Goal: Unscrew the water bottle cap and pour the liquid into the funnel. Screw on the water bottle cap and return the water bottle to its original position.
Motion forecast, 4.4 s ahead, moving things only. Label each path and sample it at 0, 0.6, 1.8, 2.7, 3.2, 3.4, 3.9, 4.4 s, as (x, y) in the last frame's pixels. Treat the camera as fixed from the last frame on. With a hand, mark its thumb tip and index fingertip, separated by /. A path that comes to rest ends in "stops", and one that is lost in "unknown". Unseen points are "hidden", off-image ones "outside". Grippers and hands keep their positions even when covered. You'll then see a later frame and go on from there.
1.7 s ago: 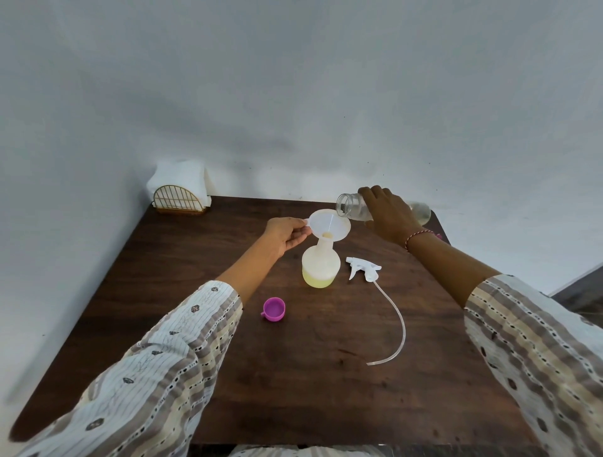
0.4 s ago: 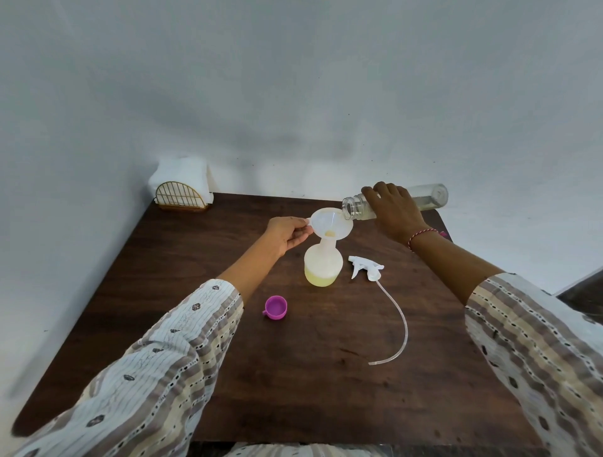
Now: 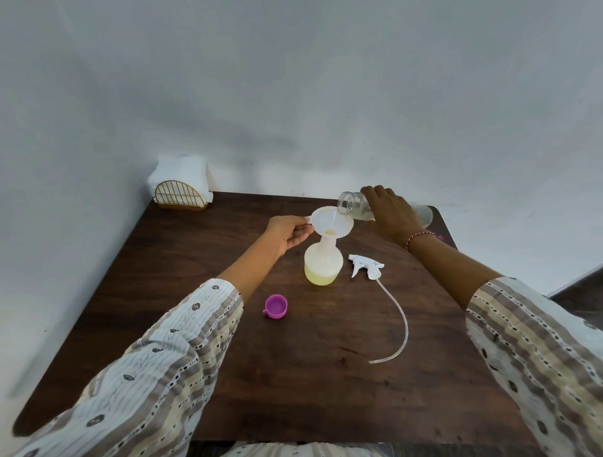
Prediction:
clear water bottle: (384, 209) (375, 231) (351, 274) (350, 283) (348, 286) stops
purple bottle cap: (276, 306) (276, 306) (284, 308) (329, 240) (356, 227) (361, 229) (364, 255) (362, 261)
left hand: (309, 221)/(310, 222) (310, 214)/(309, 217) (287, 314)/(287, 296) (339, 238)/(337, 227) (357, 220)/(365, 218) (360, 223)/(370, 225) (366, 282)/(370, 261) (366, 284)/(371, 259)
right hand: (374, 216)/(365, 192) (362, 226)/(374, 207) (340, 268)/(363, 251) (335, 281)/(369, 249) (353, 236)/(364, 211) (357, 243)/(361, 213) (373, 265)/(358, 243) (353, 247)/(386, 261)

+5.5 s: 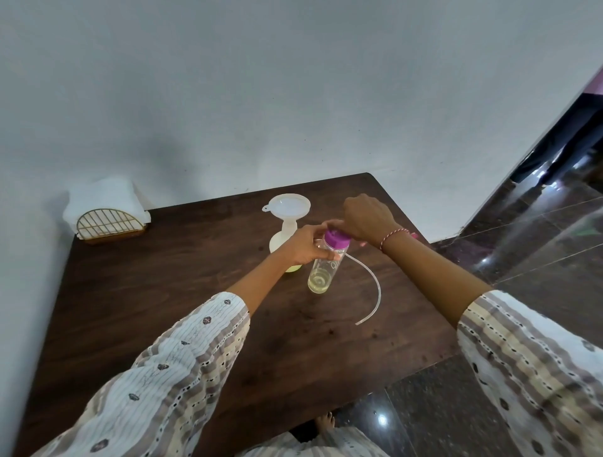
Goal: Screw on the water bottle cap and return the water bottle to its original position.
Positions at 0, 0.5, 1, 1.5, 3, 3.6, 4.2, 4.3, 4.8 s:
clear water bottle: (326, 264) (328, 265) (328, 262) (330, 263) (333, 177) (322, 172) (326, 165) stops
purple bottle cap: (336, 238) (341, 239) (340, 231) (345, 234) (338, 151) (324, 144) (327, 138) stops
left hand: (337, 259)/(337, 235) (340, 260)/(341, 235) (341, 256)/(340, 235) (344, 257)/(342, 235) (330, 166)/(331, 159) (326, 163)/(322, 153) (339, 161)/(336, 152) (337, 161)/(336, 153) (272, 194)/(268, 190)
right hand: (327, 221)/(353, 225) (326, 222)/(356, 232) (340, 242)/(328, 218) (348, 244)/(333, 221) (339, 164)/(342, 150) (328, 159)/(331, 145) (344, 155)/(349, 139) (342, 156)/(342, 146) (296, 193)/(300, 200)

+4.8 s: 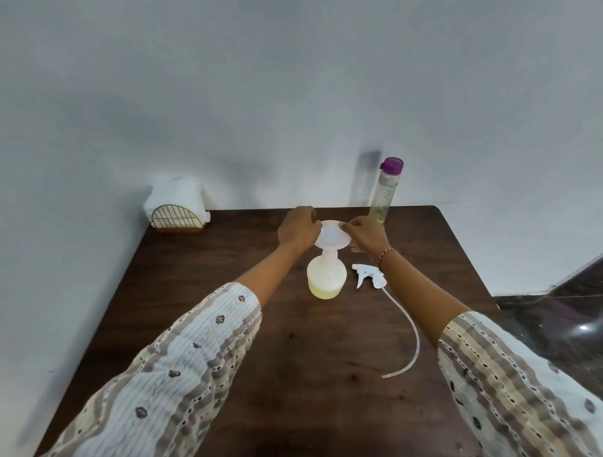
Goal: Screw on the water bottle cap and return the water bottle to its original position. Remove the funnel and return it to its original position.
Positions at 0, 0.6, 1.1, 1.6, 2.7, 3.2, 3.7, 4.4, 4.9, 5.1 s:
white plastic funnel: (331, 235) (334, 221) (335, 229) (332, 230) (300, 210) (282, 219) (271, 220) stops
left hand: (316, 219)/(314, 214) (312, 214)/(314, 218) (314, 224)/(316, 226) (309, 225)/(313, 228) (280, 215)/(281, 211) (264, 225)/(263, 220) (252, 225)/(255, 221) (271, 217)/(273, 210) (271, 221)/(265, 210) (269, 223)/(262, 211)
right hand: (342, 222)/(345, 229) (356, 216)/(351, 224) (353, 228)/(352, 229) (348, 226)/(347, 228) (319, 210)/(313, 205) (293, 217)/(293, 214) (283, 220)/(281, 214) (282, 214)/(274, 201) (273, 203)/(278, 203) (275, 219)/(276, 206)

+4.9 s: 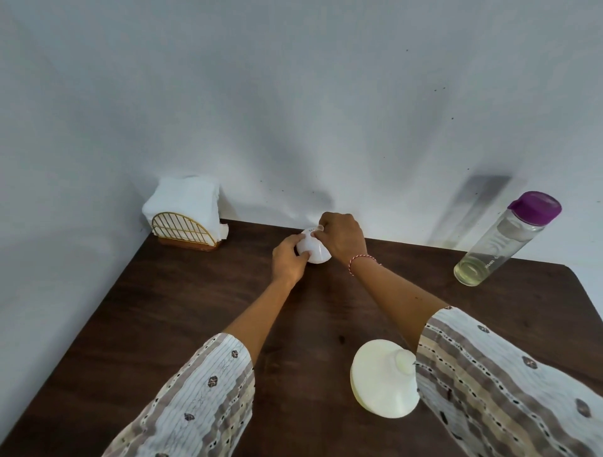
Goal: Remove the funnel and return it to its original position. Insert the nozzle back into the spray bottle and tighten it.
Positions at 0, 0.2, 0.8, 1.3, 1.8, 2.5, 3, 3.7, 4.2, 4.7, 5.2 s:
white spray nozzle with tube: (455, 385) (455, 385) (455, 385) (455, 385) (455, 385) (454, 380) (499, 369) (562, 275) (562, 266) (584, 284) (558, 286)
left hand: (307, 252)/(301, 234) (305, 254)/(297, 234) (300, 253)/(296, 226) (344, 276)/(335, 248) (525, 423)/(534, 373) outside/(463, 401) (508, 420)/(509, 383) (375, 359)/(390, 326) (412, 382)/(414, 337) (435, 368)/(432, 366) (403, 343)/(402, 333)
right hand: (315, 230)/(322, 229) (314, 251)/(318, 232) (327, 260)/(333, 230) (413, 288)/(421, 252) (499, 396)/(512, 351) (484, 409)/(478, 412) (499, 374)/(518, 391) (570, 281)/(583, 297) (577, 267)/(591, 285) (573, 272)/(588, 290) (559, 285)/(547, 283)

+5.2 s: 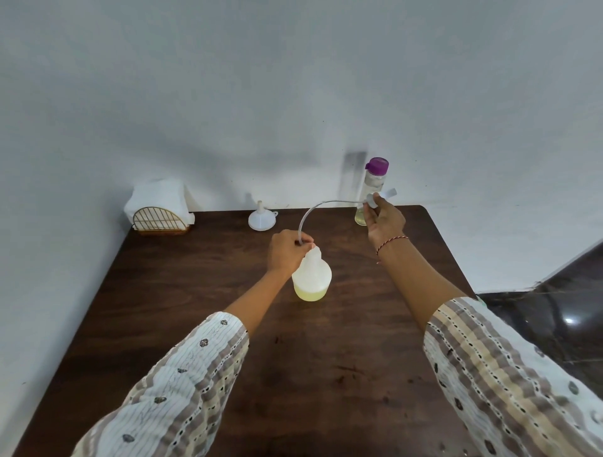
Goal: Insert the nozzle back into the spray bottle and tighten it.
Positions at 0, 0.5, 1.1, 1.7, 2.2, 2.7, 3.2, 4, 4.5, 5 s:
white spray nozzle with tube: (379, 198) (384, 200) (338, 203) (321, 235) (322, 236) (322, 237) (322, 238) (330, 233) (335, 197) (331, 183)
translucent spray bottle: (312, 278) (312, 278) (313, 277) (313, 280) (312, 282) (310, 282) (310, 283) (328, 288) (334, 266) (329, 255)
left hand: (311, 242)/(312, 239) (314, 225)/(317, 224) (320, 264)/(318, 247) (319, 263)/(312, 248) (316, 263)/(312, 251) (313, 264)/(313, 251) (313, 262)/(312, 252) (339, 262)/(330, 251) (344, 233)/(342, 222) (342, 222)/(335, 213)
right hand: (370, 193)/(373, 197) (373, 200)/(387, 203) (330, 225)/(331, 215) (312, 255)/(312, 241) (308, 252)/(320, 249) (302, 254)/(317, 247) (303, 254)/(319, 243) (326, 252)/(326, 244) (322, 215)/(335, 214) (317, 205)/(326, 201)

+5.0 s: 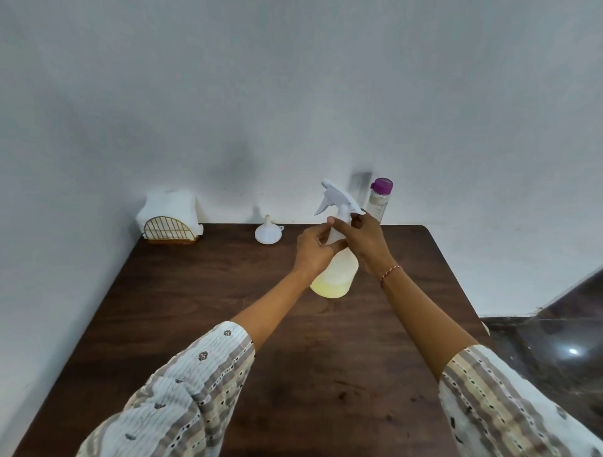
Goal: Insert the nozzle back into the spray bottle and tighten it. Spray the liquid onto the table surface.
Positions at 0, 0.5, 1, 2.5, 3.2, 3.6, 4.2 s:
white spray nozzle with tube: (338, 200) (325, 194) (319, 190) (323, 204) (295, 277) (251, 300) (253, 297)
translucent spray bottle: (335, 269) (323, 266) (322, 260) (327, 278) (329, 343) (309, 342) (307, 342)
left hand: (349, 236)/(342, 228) (340, 231)/(331, 230) (334, 223)/(325, 217) (338, 241)/(340, 233) (321, 305)/(313, 301) (296, 326)/(276, 317) (287, 326)/(282, 317)
right hand: (326, 219)/(334, 216) (328, 218)/(325, 216) (320, 212)/(314, 213) (319, 223)/(317, 229) (283, 277)/(276, 290) (234, 294)/(240, 310) (236, 292)/(247, 307)

